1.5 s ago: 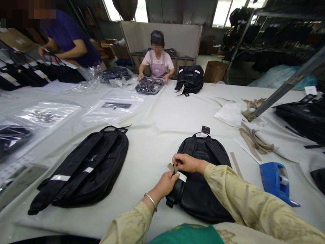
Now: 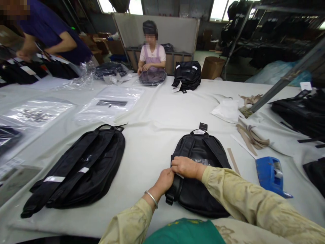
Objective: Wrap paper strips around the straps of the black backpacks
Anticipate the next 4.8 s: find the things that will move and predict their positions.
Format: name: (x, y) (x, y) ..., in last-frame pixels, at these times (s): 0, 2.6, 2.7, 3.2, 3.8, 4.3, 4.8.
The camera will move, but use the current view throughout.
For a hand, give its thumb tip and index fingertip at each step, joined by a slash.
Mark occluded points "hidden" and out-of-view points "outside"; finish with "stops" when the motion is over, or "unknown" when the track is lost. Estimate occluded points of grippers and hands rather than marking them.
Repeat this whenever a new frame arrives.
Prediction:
left hand: (175, 169)/(176, 177) (180, 169)/(177, 172) (178, 171)/(177, 175) (177, 172)/(176, 180) (179, 172)/(178, 176) (178, 170)/(179, 172) (181, 171)/(181, 176)
right hand: (173, 172)/(174, 173) (236, 177)/(232, 179) (210, 177)/(208, 180) (181, 174)/(183, 178) (182, 178)/(186, 181) (185, 176)/(187, 176) (186, 170)/(183, 178)

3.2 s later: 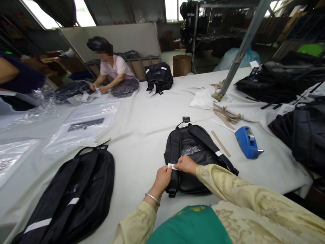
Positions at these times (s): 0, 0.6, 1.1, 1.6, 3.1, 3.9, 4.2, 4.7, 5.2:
left hand: (171, 167)/(172, 173) (173, 165)/(173, 170) (171, 164)/(173, 166) (175, 164)/(176, 168) (181, 179)/(186, 171) (195, 174)/(196, 171) (199, 175)/(199, 173) (209, 169)/(208, 167) (207, 173)/(207, 164)
right hand: (175, 167)/(178, 169) (177, 170)/(181, 171) (178, 166)/(180, 166) (178, 162)/(178, 169) (216, 173)/(211, 169) (218, 167)/(214, 164) (219, 167)/(215, 166) (222, 161)/(224, 166) (217, 156)/(218, 153)

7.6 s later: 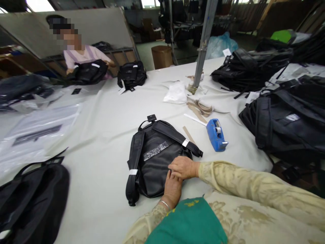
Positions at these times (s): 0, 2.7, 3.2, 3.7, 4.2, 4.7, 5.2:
black backpack: (159, 158) (150, 179) (151, 171) (148, 165) (147, 163) (150, 166) (151, 168)
left hand: (181, 181)/(184, 173) (127, 178)/(126, 177) (148, 148)/(147, 141) (146, 144)/(147, 142) (146, 143)/(151, 139) (150, 143)/(147, 141) (151, 143)/(148, 140)
right hand: (175, 176)/(173, 170) (163, 143)/(165, 144) (162, 149)/(169, 142) (162, 141)/(166, 144) (161, 143)/(162, 139) (161, 140)/(165, 142) (161, 143)/(166, 142)

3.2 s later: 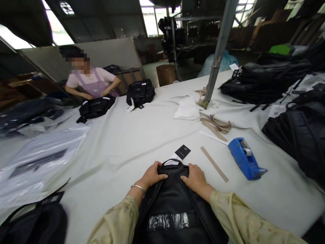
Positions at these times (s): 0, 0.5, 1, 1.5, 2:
black backpack: (172, 210) (168, 202) (168, 199) (170, 201) (171, 204)
left hand: (166, 176)/(162, 166) (163, 171)/(163, 168) (164, 171)/(169, 164) (166, 168)/(162, 165) (167, 167)/(162, 164)
right hand: (183, 176)/(188, 167) (181, 166)/(185, 169) (180, 169)/(181, 163) (179, 164)/(183, 166) (179, 168)/(184, 166)

